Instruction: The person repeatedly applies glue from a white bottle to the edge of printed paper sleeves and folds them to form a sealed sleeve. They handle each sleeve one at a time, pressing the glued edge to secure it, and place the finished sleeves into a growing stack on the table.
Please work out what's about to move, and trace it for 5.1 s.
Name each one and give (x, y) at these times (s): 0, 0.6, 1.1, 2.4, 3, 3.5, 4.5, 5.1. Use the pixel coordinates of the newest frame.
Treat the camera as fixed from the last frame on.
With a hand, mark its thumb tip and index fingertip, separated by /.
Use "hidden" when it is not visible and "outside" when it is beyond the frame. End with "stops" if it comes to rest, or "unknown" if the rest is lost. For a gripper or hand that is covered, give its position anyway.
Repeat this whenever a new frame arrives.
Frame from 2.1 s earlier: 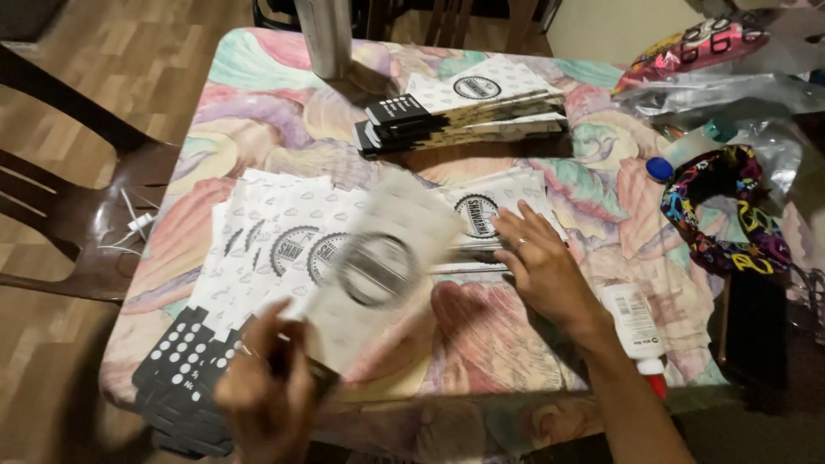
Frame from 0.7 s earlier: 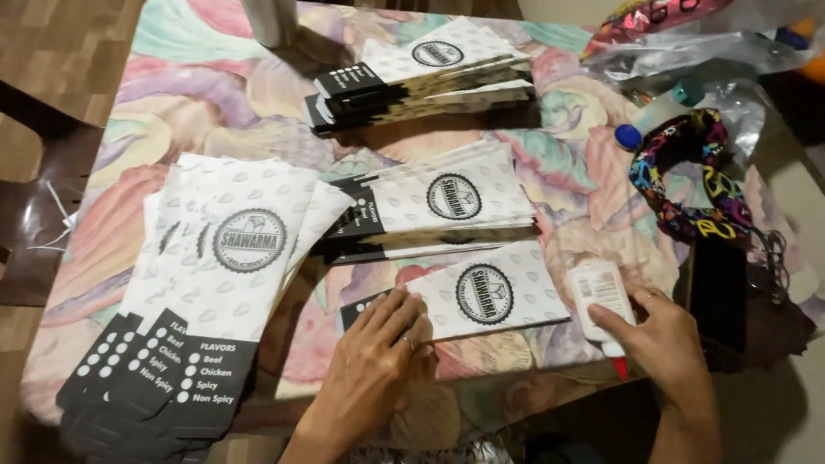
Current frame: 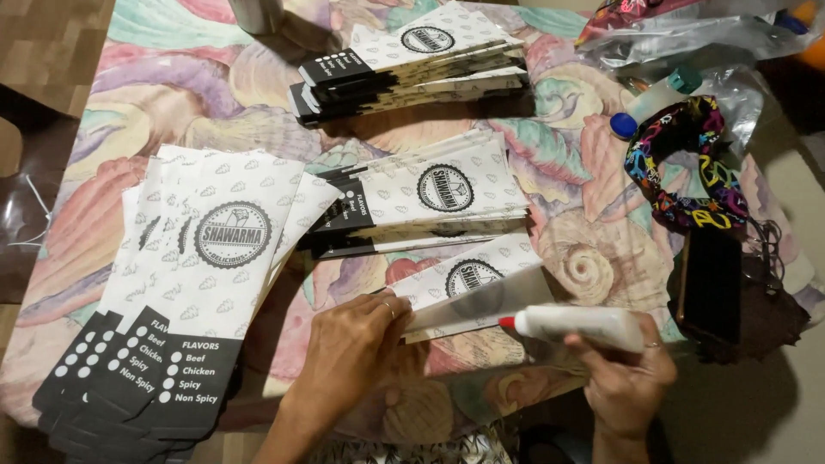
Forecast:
white glue bottle with red tip: (577, 327) (607, 320) (530, 329) (596, 351) (599, 282) (602, 297) (684, 335) (625, 332)
printed shawarma paper sleeve: (445, 291) (449, 292) (445, 289) (444, 296) (404, 334) (228, 277) (213, 285) (213, 285)
printed shawarma paper sleeve: (415, 193) (415, 193) (415, 193) (415, 193) (415, 193) (420, 198) (457, 296) (457, 295)
left hand: (406, 315)/(403, 314) (399, 309)/(397, 310) (401, 298)/(390, 305) (399, 366)/(418, 334) (370, 386)/(377, 368) (163, 322)/(136, 301) (406, 340)/(433, 327) (415, 304)/(411, 309)
right hand: (574, 334)/(612, 321) (606, 323)/(645, 319) (527, 338)/(564, 323) (608, 348)/(606, 305) (599, 261)/(613, 238) (467, 226)/(452, 207) (669, 336)/(698, 338) (613, 331)/(653, 326)

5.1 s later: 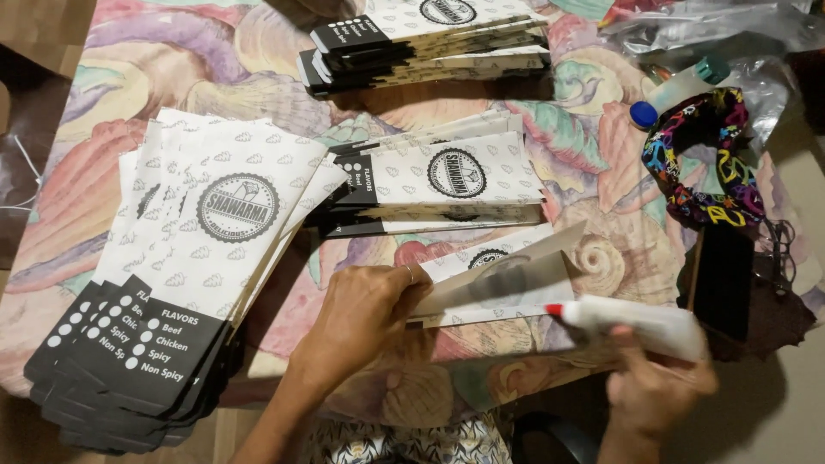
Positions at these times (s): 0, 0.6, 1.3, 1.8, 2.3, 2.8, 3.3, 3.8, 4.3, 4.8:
white glue bottle with red tip: (632, 326) (659, 333) (464, 336) (468, 371) (619, 349) (612, 291) (620, 299) (624, 293) (675, 334) (601, 323)
printed shawarma paper sleeve: (464, 281) (468, 281) (471, 275) (466, 285) (462, 283) (432, 322) (218, 256) (227, 260) stops
printed shawarma paper sleeve: (427, 175) (427, 175) (427, 175) (427, 175) (427, 175) (427, 175) (433, 184) (461, 279) (463, 276) (465, 272)
left hand: (422, 288)/(417, 293) (422, 286)/(420, 290) (423, 279)/(417, 284) (429, 338)/(428, 328) (430, 350)/(438, 328) (381, 373)/(376, 342) (171, 292)/(153, 274) (425, 331)/(424, 298) (418, 314)/(418, 304) (416, 282)/(401, 290)
right hand: (620, 324)/(660, 320) (652, 322)/(692, 327) (445, 352)/(475, 322) (472, 378)/(474, 306) (630, 347)/(623, 308) (618, 275)/(640, 246) (496, 228)/(474, 202) (625, 299)/(648, 269) (663, 332)/(701, 339) (592, 333)/(646, 320)

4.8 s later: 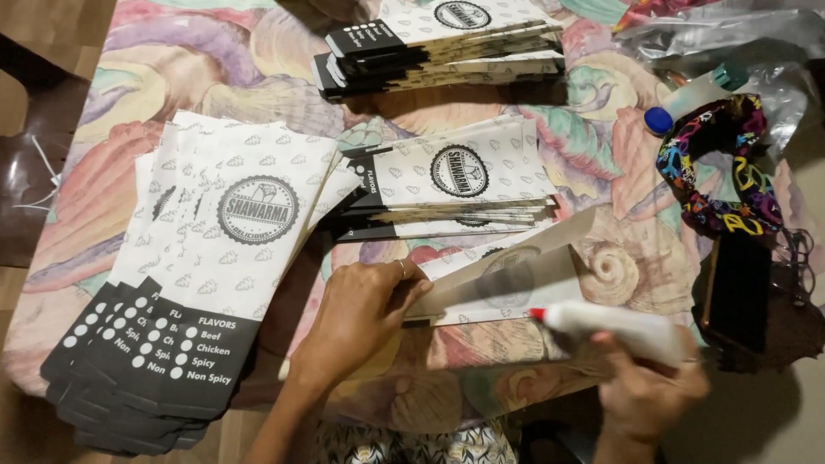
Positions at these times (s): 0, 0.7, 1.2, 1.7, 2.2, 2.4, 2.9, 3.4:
white glue bottle with red tip: (611, 330) (665, 332) (564, 329) (453, 338) (586, 355) (658, 334) (639, 310) (639, 310)
printed shawarma paper sleeve: (474, 276) (477, 277) (478, 278) (477, 275) (470, 283) (470, 281) (425, 313) (229, 259)
printed shawarma paper sleeve: (429, 175) (429, 175) (429, 175) (429, 175) (429, 175) (429, 175) (429, 175) (446, 239)
left hand: (425, 285)/(410, 293) (430, 283)/(414, 291) (428, 273)/(412, 289) (424, 279)/(411, 294) (431, 351)/(438, 323) (436, 358)/(440, 325) (336, 366)/(332, 342) (210, 295)/(194, 283)
right hand: (601, 339)/(657, 328) (657, 326)/(703, 329) (564, 335)/(622, 319) (448, 354)/(469, 317) (594, 357)/(590, 314) (662, 326)/(660, 301) (578, 245)/(578, 213) (534, 283)/(499, 266)

